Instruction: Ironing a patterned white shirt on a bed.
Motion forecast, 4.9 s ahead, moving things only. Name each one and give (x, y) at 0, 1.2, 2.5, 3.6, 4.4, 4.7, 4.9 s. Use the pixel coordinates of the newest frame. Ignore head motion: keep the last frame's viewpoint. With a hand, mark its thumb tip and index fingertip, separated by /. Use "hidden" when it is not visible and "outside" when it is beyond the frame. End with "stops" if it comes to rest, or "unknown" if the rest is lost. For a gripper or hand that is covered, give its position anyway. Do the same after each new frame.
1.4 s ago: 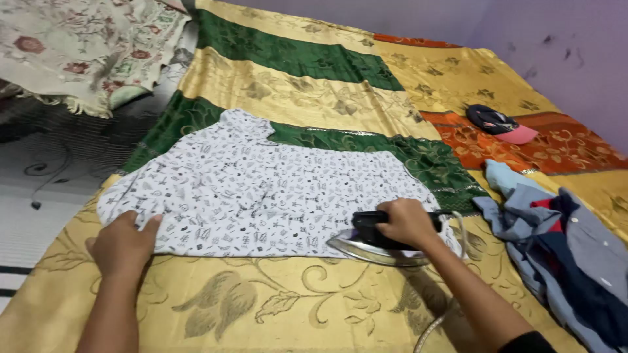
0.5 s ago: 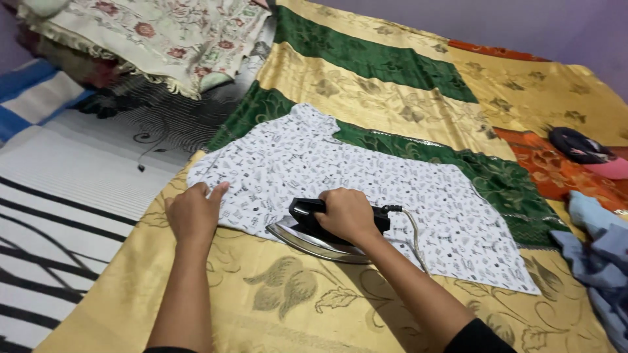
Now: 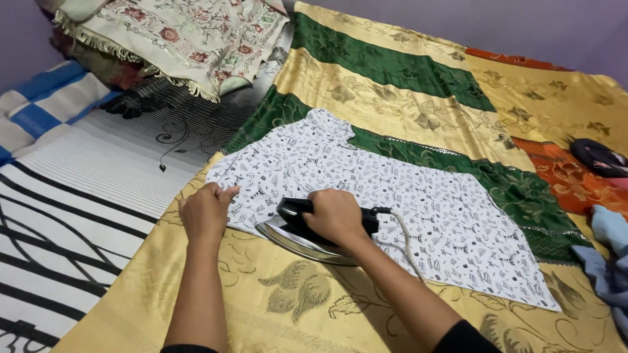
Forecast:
black clothes iron: (314, 233) (318, 232) (519, 288) (365, 231) (327, 213) stops
left hand: (237, 187)/(221, 207) (234, 193)/(217, 211) (225, 194)/(208, 210) (268, 179)/(249, 183) (266, 191)/(250, 183) (258, 191)/(250, 185) (258, 194)/(251, 190)
right hand: (305, 216)/(314, 209) (310, 213)/(320, 211) (511, 267)/(517, 261) (358, 208)/(368, 206) (324, 183)/(332, 186) (321, 195)/(331, 192) (327, 189)/(334, 193)

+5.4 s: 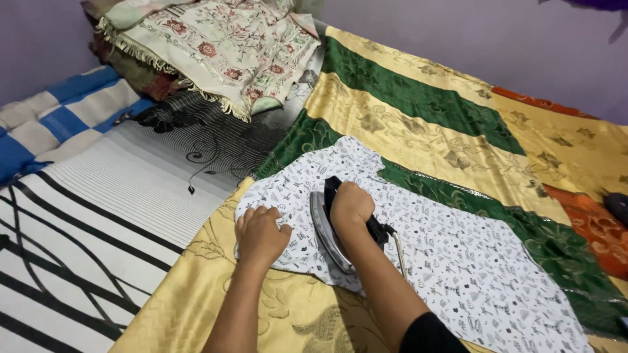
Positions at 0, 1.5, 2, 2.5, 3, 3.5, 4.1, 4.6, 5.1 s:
black clothes iron: (341, 226) (360, 216) (382, 242) (344, 224) (379, 261) (336, 237) (415, 292) (406, 288) (353, 272)
left hand: (286, 226)/(278, 216) (285, 223)/(275, 214) (284, 224)/(276, 216) (285, 219)/(276, 217) (282, 218)/(275, 215) (283, 211)/(273, 218) (269, 240)/(252, 227) (263, 231)/(251, 235) (261, 244)/(240, 250)
right hand: (348, 193)/(347, 197) (364, 186)/(366, 189) (378, 212)/(389, 213) (343, 198)/(351, 198) (372, 233)/(381, 229) (330, 214)/(339, 209) (407, 265)/(411, 256) (397, 267)/(399, 249) (346, 253)/(346, 239)

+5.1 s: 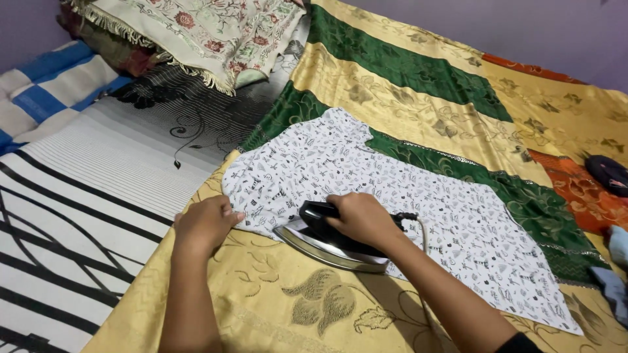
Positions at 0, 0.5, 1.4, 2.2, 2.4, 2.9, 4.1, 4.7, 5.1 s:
black clothes iron: (337, 238) (308, 233) (402, 256) (410, 253) (438, 264) (391, 248) (547, 299) (517, 292) (449, 264)
left hand: (245, 216)/(225, 222) (233, 216)/(223, 209) (230, 220)/(221, 212) (227, 220)/(220, 214) (226, 220)/(218, 215) (311, 221)/(300, 196) (305, 238)/(296, 210) stops
right hand: (329, 220)/(329, 207) (297, 217)/(303, 206) (394, 237)/(397, 224) (404, 230)/(412, 225) (430, 239)/(437, 236) (385, 230)/(394, 222) (541, 274)/(548, 266) (514, 274)/(515, 258) (442, 246)/(445, 236)

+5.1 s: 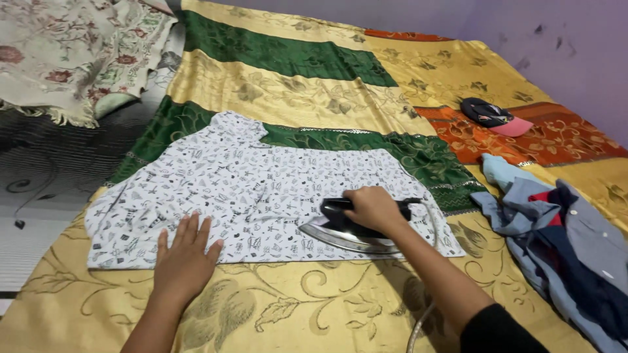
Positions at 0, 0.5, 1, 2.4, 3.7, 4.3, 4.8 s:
black clothes iron: (356, 227) (300, 220) (348, 222) (427, 207) (434, 194) (462, 217) (478, 216)
left hand: (219, 242)/(205, 218) (219, 242)/(205, 218) (219, 243)/(205, 218) (222, 241)/(209, 215) (269, 231)/(258, 206) (256, 240)/(248, 207) (206, 252)/(217, 226)
right hand: (347, 213)/(349, 204) (287, 207)/(292, 198) (339, 204)/(346, 200) (433, 177)/(432, 181) (440, 166)/(440, 170) (455, 194)/(475, 186) (409, 252)/(400, 231)

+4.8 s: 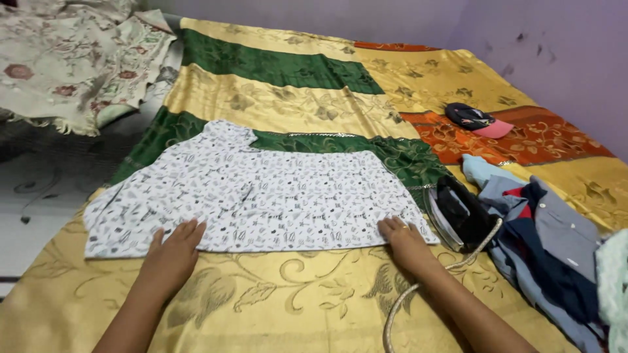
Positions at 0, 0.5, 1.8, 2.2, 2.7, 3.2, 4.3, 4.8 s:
white patterned shirt: (255, 199) (262, 216) (260, 213) (260, 205) (260, 201) (262, 208) (267, 236) (252, 231)
left hand: (191, 250)/(201, 224) (174, 276)/(195, 250) (231, 146)/(232, 131) (232, 151)/(231, 133) (221, 134)/(220, 121) (208, 151)/(207, 138) (213, 249)/(206, 237) (225, 198)/(209, 181)
right hand: (390, 245)/(380, 225) (418, 272)/(400, 241) (364, 172)/(361, 157) (361, 173)/(356, 155) (361, 170)/(355, 157) (367, 169)/(368, 162) (401, 210)/(395, 205) (335, 197)/(342, 181)

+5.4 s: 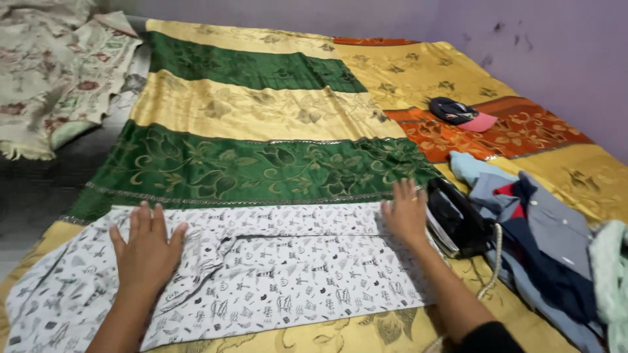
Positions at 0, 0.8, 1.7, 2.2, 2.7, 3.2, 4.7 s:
black clothes iron: (457, 219) (446, 209) (382, 219) (391, 226) (397, 224) (391, 234) (275, 211)
left hand: (184, 226)/(155, 205) (220, 253)/(202, 230) (222, 254)/(205, 232) stops
right hand: (384, 203)/(398, 181) (444, 194)/(456, 191) (379, 194)/(384, 193) (394, 199)/(401, 195) (400, 195)/(405, 193) (387, 217)/(394, 200) (271, 200)/(267, 183)

